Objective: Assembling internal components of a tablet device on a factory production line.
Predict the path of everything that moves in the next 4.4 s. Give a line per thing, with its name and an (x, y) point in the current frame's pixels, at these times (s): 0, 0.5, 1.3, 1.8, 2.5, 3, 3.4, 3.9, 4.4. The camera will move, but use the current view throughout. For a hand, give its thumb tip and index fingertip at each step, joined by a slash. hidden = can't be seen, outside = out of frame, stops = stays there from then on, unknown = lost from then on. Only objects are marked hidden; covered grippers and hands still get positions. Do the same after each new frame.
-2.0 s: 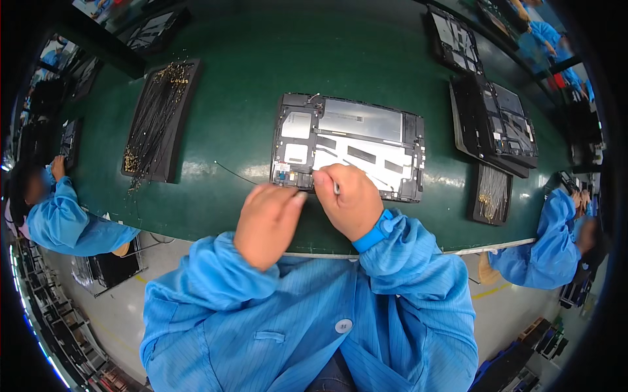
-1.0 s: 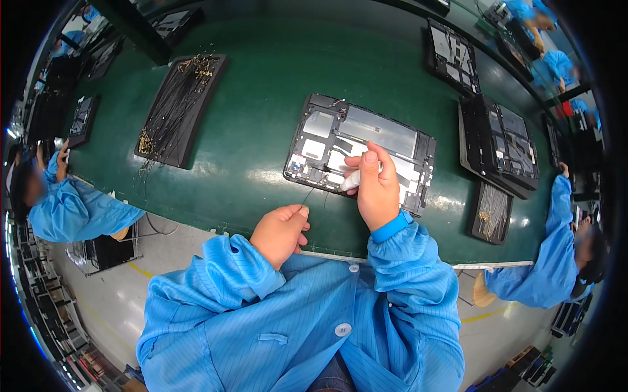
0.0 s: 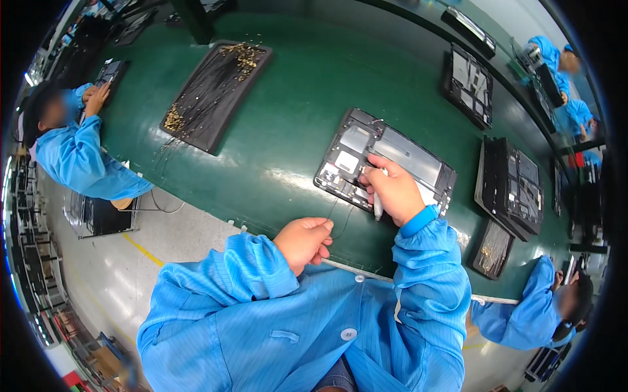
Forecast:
white pen-like pressing tool: (378, 203) (388, 211) hidden hidden hidden hidden (432, 251) (419, 234) (418, 232)
thin black antenna cable: (332, 212) (351, 189) (378, 154) stops
thin gray antenna cable: hidden hidden hidden (486, 272) (365, 276) (381, 266) (396, 228) stops
left hand: (333, 224)/(334, 227) (352, 204)/(355, 210) (349, 186)/(350, 208) (372, 247)/(370, 234) (349, 273)/(359, 265) (371, 268)/(383, 259) (386, 227)/(393, 222) stops
right hand: (369, 172)/(369, 160) (359, 174)/(359, 173) (485, 252)/(488, 254) (484, 279)/(484, 275) (373, 288)/(365, 288) (385, 266)/(372, 278) (462, 237)/(455, 226) (440, 234)/(440, 223) (437, 230)/(436, 221)

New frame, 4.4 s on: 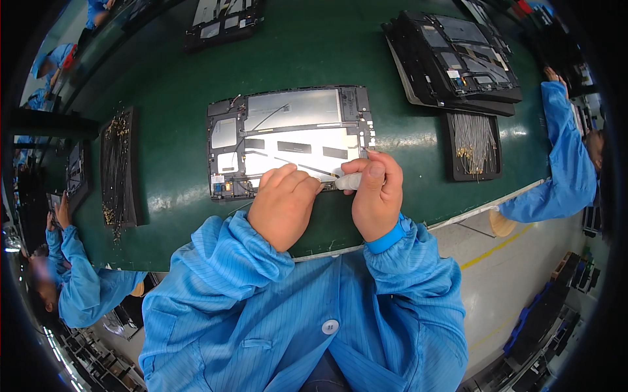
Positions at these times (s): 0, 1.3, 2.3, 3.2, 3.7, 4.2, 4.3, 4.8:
open tablet chassis on foam pad: (289, 142) (280, 128) outside stops
open tablet chassis on foam pad: (224, 18) (224, 18) (175, 29) (276, 158) (275, 153) stops
white pen-like pressing tool: (348, 181) (398, 185) (399, 200) (359, 233) (316, 228) (308, 241) (309, 244) hidden
left hand: (312, 194)/(317, 183) (215, 157)/(232, 156) (153, 52)/(163, 61) (206, 147)/(204, 143) (131, 164)/(130, 168) (114, 158)/(116, 166) (122, 160)/(122, 169) (145, 202)/(134, 198)
right hand: (368, 168)/(367, 155) (422, 156)/(412, 150) (419, 176)/(417, 174) (345, 235)/(340, 223) (295, 229)/(300, 216) (292, 209)/(299, 201) (292, 209)/(299, 202) (232, 212)/(237, 183)

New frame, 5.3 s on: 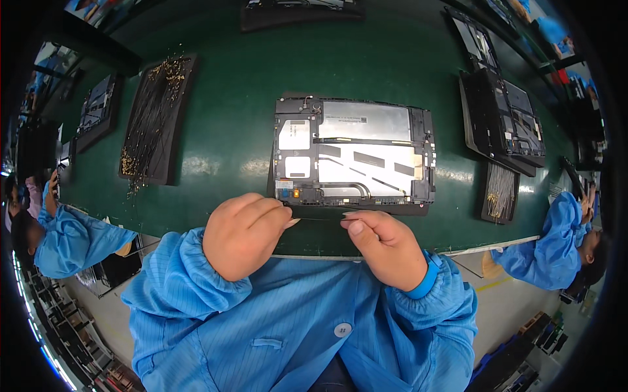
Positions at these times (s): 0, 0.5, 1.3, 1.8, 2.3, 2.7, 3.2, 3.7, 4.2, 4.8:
white pen-like pressing tool: hidden hidden (359, 199) (345, 198) (342, 197) (353, 190) (361, 194) hidden hidden hidden
thin black antenna cable: (318, 219) (319, 229) (247, 218) (245, 212) (248, 217) (256, 207) (302, 216) (309, 195) (321, 134) (321, 134)
left hand: (285, 224)/(286, 213) (288, 228)/(288, 217) (315, 209)/(319, 200) (313, 208)/(318, 198) (314, 209)/(317, 201) (269, 198)/(279, 202) (312, 226)/(314, 216) (309, 206)/(313, 216) (287, 188)/(307, 206) (355, 272)/(358, 247)
right hand: (353, 228)/(347, 216) (345, 236)/(338, 234) (384, 186)/(378, 173) (354, 184)/(348, 189) (347, 179)/(345, 182) (373, 169)/(366, 160) (390, 159)/(374, 145) (305, 174)/(308, 167) (490, 202)/(493, 203) (437, 268)/(434, 265)

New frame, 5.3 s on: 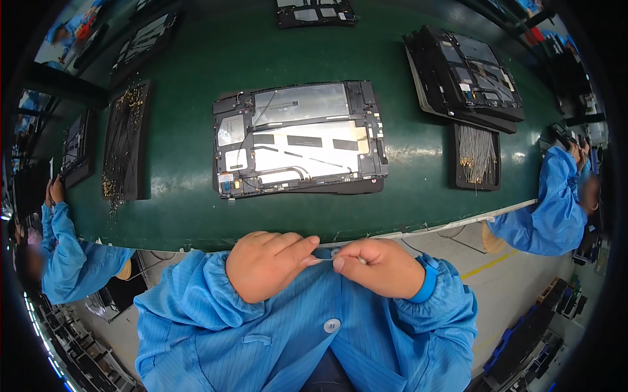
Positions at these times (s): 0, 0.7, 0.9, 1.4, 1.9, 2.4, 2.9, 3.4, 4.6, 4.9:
open tablet chassis on foam pad: (299, 139) (299, 139) (299, 139) (299, 139) (299, 139) (200, 35) (158, 31) (126, 50) stops
open tablet chassis on foam pad: (314, 11) (314, 11) (314, 11) (314, 11) (314, 11) (314, 11) (314, 11) outside (275, 4) (294, 132)
white pen-like pressing tool: hidden (374, 179) (371, 177) (388, 196) (400, 211) (267, 153) hidden hidden hidden hidden
thin gray antenna cable: (326, 260) (335, 181) (336, 179) hidden hidden hidden hidden hidden hidden hidden
left hand: (310, 262)/(315, 243) (323, 186)/(325, 178) (324, 186)/(326, 178) (321, 188)/(323, 181) (227, 170)/(226, 174) (195, 82)/(223, 80) (153, 51)/(162, 71) (231, 29)/(225, 43) (199, 64)/(212, 60) (238, 125)/(240, 139)
right hand: (339, 265)/(336, 262) (406, 156)/(396, 142) (401, 163)/(393, 148) (337, 171)/(342, 168) (399, 158)/(392, 158) (239, 85)/(242, 106) (342, 164)/(343, 157) (341, 176)/(341, 162) (319, 182)/(320, 173) (284, 235)/(283, 225)

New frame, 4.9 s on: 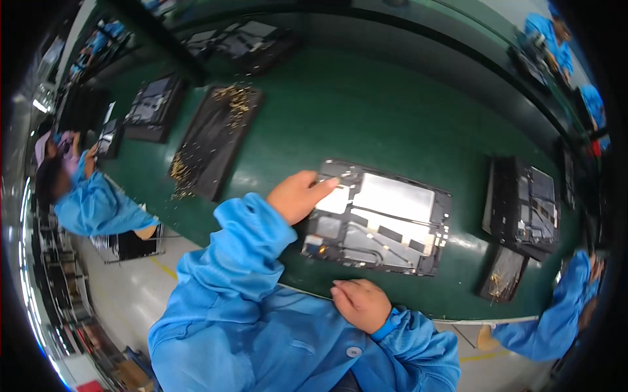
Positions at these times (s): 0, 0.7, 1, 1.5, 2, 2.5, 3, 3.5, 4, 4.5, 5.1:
white pen-like pressing tool: hidden hidden hidden (356, 272) (355, 319) (371, 264) (359, 258) (364, 253) (368, 248) (358, 255) (359, 249)
thin black antenna cable: hidden hidden hidden (298, 242) (269, 260) (271, 242) (271, 241) (274, 239) (272, 239) (272, 239) (268, 243)
left hand: (328, 184)/(321, 192) (207, 159)/(201, 164) (201, 154)/(198, 155) (285, 242)/(283, 238) (323, 291)/(331, 283) (330, 256)/(335, 249) (330, 255)/(335, 248) (329, 255)/(337, 247) (334, 249)/(335, 244) (331, 251)/(334, 246) (320, 252)/(322, 245)
right hand: (335, 294)/(335, 285) (338, 286)/(343, 276) (339, 273)/(343, 264) (335, 270)/(344, 244) (341, 289)/(332, 293) (390, 240)/(392, 223) (378, 253)/(383, 237) (342, 251)/(347, 244) (388, 235)/(387, 223) (372, 244)/(375, 230) (335, 249)/(341, 245)

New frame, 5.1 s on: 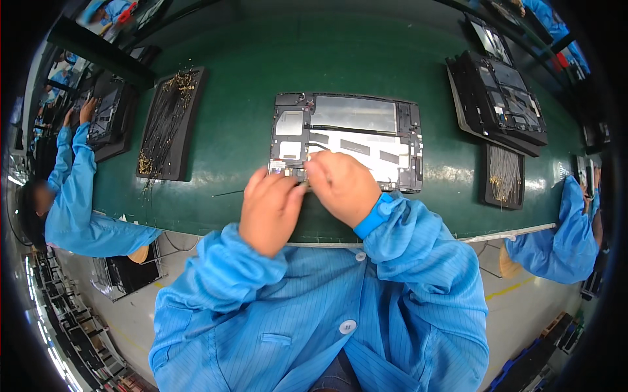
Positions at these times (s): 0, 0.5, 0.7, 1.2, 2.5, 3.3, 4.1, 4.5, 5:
white pen-like pressing tool: (334, 173) (334, 169) (338, 170) (337, 167) hidden hidden (409, 194) (395, 187) (396, 189)
thin black antenna cable: (238, 192) (268, 180) (296, 205) (301, 201) hidden (327, 131) stops
thin gray antenna cable: hidden hidden hidden hidden hidden (481, 194) (371, 188) stops
left hand: (296, 190)/(295, 180) (257, 172)/(257, 170) (298, 215)/(301, 216) (309, 214)/(314, 219) (290, 189)/(297, 197) (296, 206)/(296, 202) (359, 194)/(365, 184) stops
right hand: (306, 174)/(313, 171) (342, 137)/(340, 134) (349, 138)/(345, 132) (338, 124)/(335, 128) (323, 145)/(323, 143) (472, 217)/(468, 221) (430, 171)/(423, 164) (407, 183)/(415, 171) (412, 184)/(416, 171)

